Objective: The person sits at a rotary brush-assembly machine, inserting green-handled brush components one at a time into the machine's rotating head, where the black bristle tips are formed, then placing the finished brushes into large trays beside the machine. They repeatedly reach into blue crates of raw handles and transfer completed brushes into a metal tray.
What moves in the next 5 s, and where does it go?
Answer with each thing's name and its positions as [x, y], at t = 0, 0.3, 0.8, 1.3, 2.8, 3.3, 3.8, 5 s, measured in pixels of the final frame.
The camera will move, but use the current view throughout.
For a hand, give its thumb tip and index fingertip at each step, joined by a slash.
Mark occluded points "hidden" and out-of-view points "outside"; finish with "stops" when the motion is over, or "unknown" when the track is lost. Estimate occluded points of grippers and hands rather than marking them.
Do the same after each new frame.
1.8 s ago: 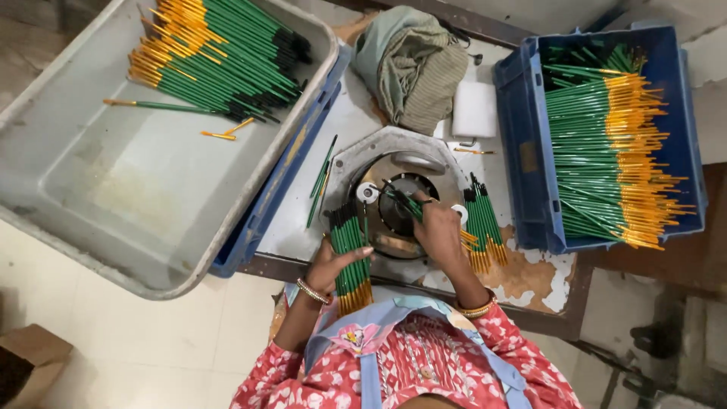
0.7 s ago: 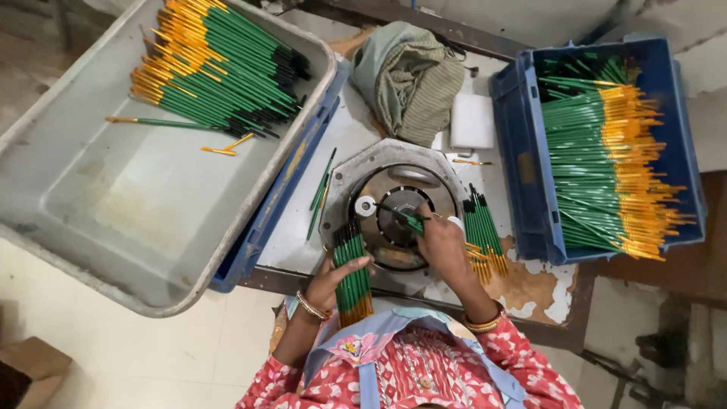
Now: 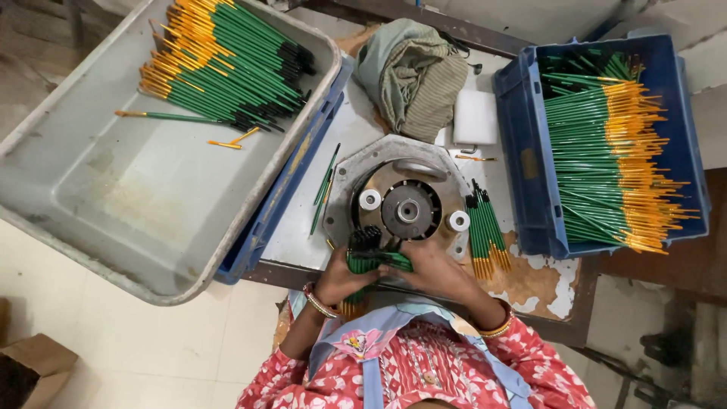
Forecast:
large bundle of green paintbrushes: [361, 259] [349, 263] [351, 269] [350, 268] [359, 270] [342, 270] [336, 266] [342, 273]
small bunch of green paintbrushes: [392, 260] [425, 214] [413, 216] [417, 216] [433, 248] [580, 167] hidden hidden
left hand: [378, 269]/[374, 241] [366, 252]/[366, 247] [368, 254]/[362, 249] [370, 260]/[363, 250] [375, 267]/[368, 246] [352, 259]/[348, 245] [348, 257]/[343, 248] [355, 272]/[354, 257]
right hand: [390, 261]/[402, 247] [429, 227]/[434, 206] [421, 227]/[421, 208] [421, 229]/[426, 207] [415, 252]/[411, 248] [571, 186]/[586, 169] [568, 205]/[569, 169] [480, 214]/[479, 215]

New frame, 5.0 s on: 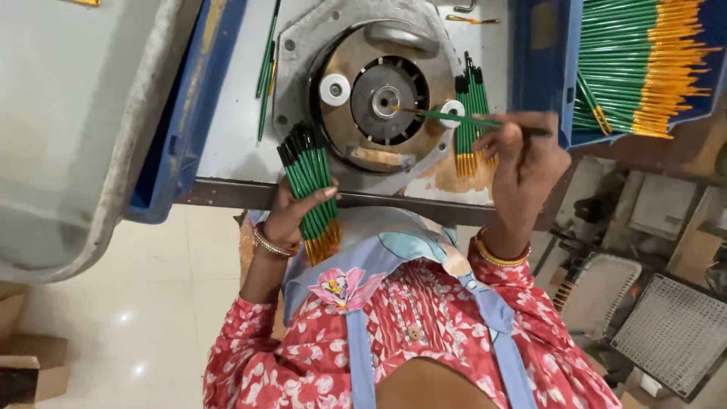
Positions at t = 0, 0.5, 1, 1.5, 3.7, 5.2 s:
large bundle of green paintbrushes: [311, 191] [316, 184] [347, 168] [325, 172] [296, 155] [311, 164]
small bunch of green paintbrushes: [468, 120] [414, 95] [387, 148] [430, 93] [382, 117] [405, 92]
left hand: [327, 189]/[324, 170] [330, 179]/[327, 163] [367, 189]/[355, 156] [342, 163]/[339, 153] [293, 170]/[289, 149] [335, 163]/[326, 148]
right hand: [500, 114]/[494, 114] [401, 103]/[402, 99] [405, 128]/[410, 125] [410, 91]/[416, 91] [387, 140]/[392, 107] [416, 97]/[422, 78]

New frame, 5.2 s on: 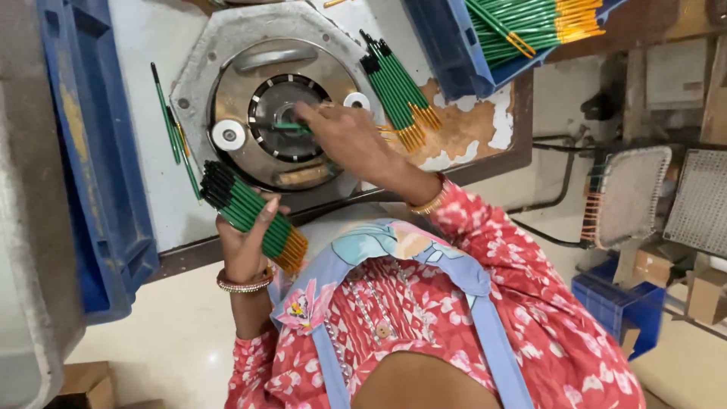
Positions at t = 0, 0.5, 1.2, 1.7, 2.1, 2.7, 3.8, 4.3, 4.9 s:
small bunch of green paintbrushes: [298, 126] [292, 136] [279, 170] [302, 128] [304, 123] [377, 132] [309, 119] [290, 153] hidden
left hand: [273, 206]/[261, 195] [271, 210]/[264, 203] [278, 208]/[267, 198] [264, 200]/[264, 193] [274, 207]/[266, 197] [277, 205]/[272, 195] [269, 203]/[257, 189] [256, 202]/[246, 184] [253, 201]/[239, 186]
right hand: [311, 125]/[304, 108] [310, 139]/[294, 121] [288, 186]/[283, 160] [320, 131]/[312, 116] [320, 143]/[300, 124] [328, 152]/[332, 138] [321, 125]/[305, 104] [310, 144]/[294, 128] outside

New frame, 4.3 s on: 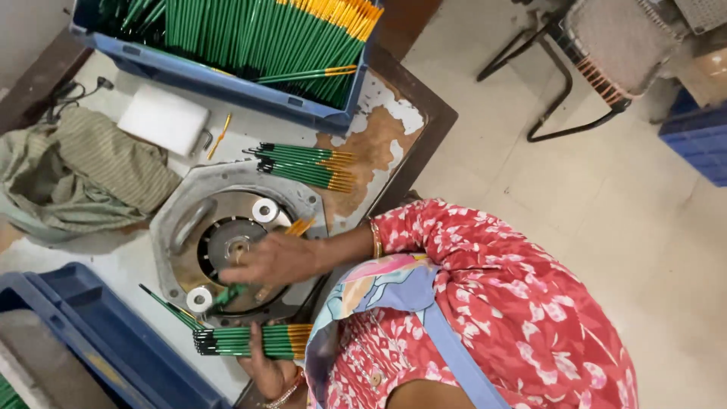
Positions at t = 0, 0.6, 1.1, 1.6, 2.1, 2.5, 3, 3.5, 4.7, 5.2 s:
large bundle of green paintbrushes: [256, 341] [264, 342] [265, 336] [270, 340] [276, 342] [254, 341] [267, 335] [261, 344] [271, 328] [266, 340]
small bunch of green paintbrushes: hidden hidden hidden hidden hidden [228, 251] [238, 248] [231, 235] [270, 306] [237, 259]
left hand: [254, 329]/[241, 319] [257, 325]/[244, 320] [262, 325]/[249, 317] [263, 328]/[250, 321] [283, 329]/[270, 322] [266, 327]/[258, 319] [265, 324]/[263, 315] [268, 332]/[263, 326] [280, 320]/[264, 314] [264, 326]/[257, 317]
right hand: [249, 271]/[225, 273] [271, 75]/[259, 23] [315, 53]/[274, 59] [312, 90]/[282, 78] [257, 313]/[245, 300] [227, 257]/[239, 248] [238, 257]/[236, 253] [223, 260]/[226, 257] [285, 301]/[270, 302] [249, 254]/[231, 255]

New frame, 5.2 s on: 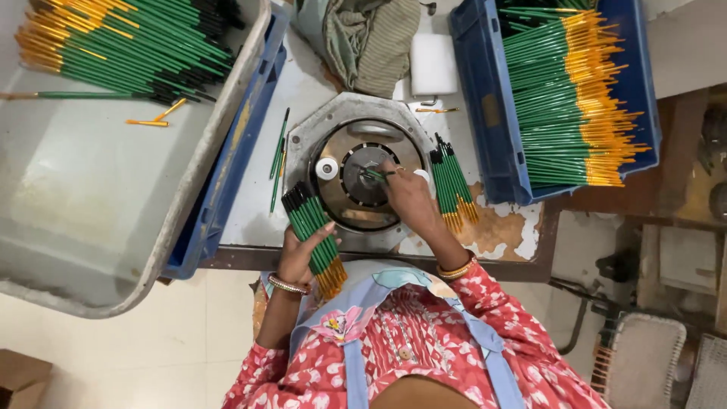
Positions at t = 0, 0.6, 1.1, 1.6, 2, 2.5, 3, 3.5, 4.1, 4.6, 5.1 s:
large bundle of green paintbrushes: [314, 239] [329, 234] [321, 235] [325, 235] [313, 234] [318, 243] [317, 235] stops
small bunch of green paintbrushes: [379, 175] [362, 221] [376, 172] [379, 192] [380, 171] [377, 224] [389, 174] [377, 175] [397, 177] [378, 179] [413, 197]
left hand: [329, 230]/[326, 219] [347, 239]/[345, 222] [331, 222]/[329, 214] [344, 233]/[341, 229] [325, 219]/[323, 208] [335, 232]/[333, 222] [334, 223]/[330, 214] [337, 225]/[334, 218] [336, 225]/[331, 216] [338, 228]/[335, 222] [342, 231]/[340, 225]
right hand: [387, 182]/[382, 169] [361, 233]/[364, 221] [385, 179]/[382, 162] [369, 198]/[366, 179] [393, 177]/[389, 166] [380, 218]/[372, 205] [400, 184]/[397, 160] [387, 184]/[381, 166] [410, 182]/[401, 169] [388, 187]/[383, 168] [393, 202]/[404, 196]

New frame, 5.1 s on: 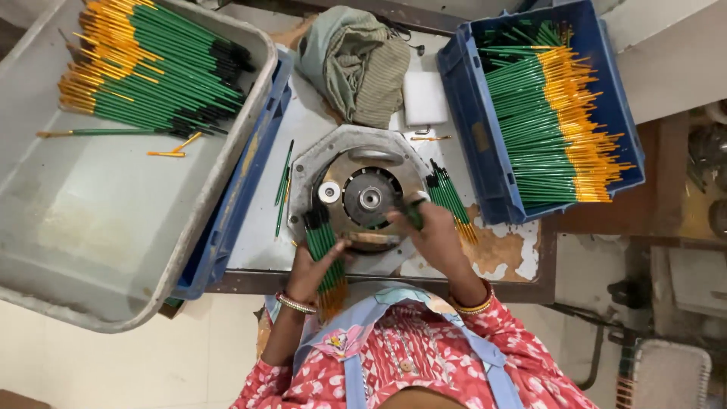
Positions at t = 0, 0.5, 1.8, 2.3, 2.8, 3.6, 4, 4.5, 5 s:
large bundle of green paintbrushes: [324, 257] [331, 253] [327, 261] [341, 252] [329, 254] [322, 251] [327, 258] [331, 249] [326, 259]
small bunch of green paintbrushes: [412, 215] [377, 196] [388, 209] [369, 245] [379, 196] [416, 212] [378, 197] [367, 241] [376, 199]
left hand: [346, 251]/[344, 245] [344, 253]/[345, 245] [346, 256]/[343, 243] [358, 260]/[356, 239] [345, 250]/[343, 238] [338, 245]/[339, 241] [339, 252]/[339, 242] [350, 254]/[345, 240] [336, 250]/[336, 237]
right hand: [393, 220]/[403, 214] [386, 203]/[379, 189] [387, 220]/[391, 191] [365, 256]/[372, 248] [388, 206]/[385, 185] [403, 210]/[409, 200] [384, 205]/[381, 188] [367, 251]/[373, 236] [382, 206]/[382, 189]

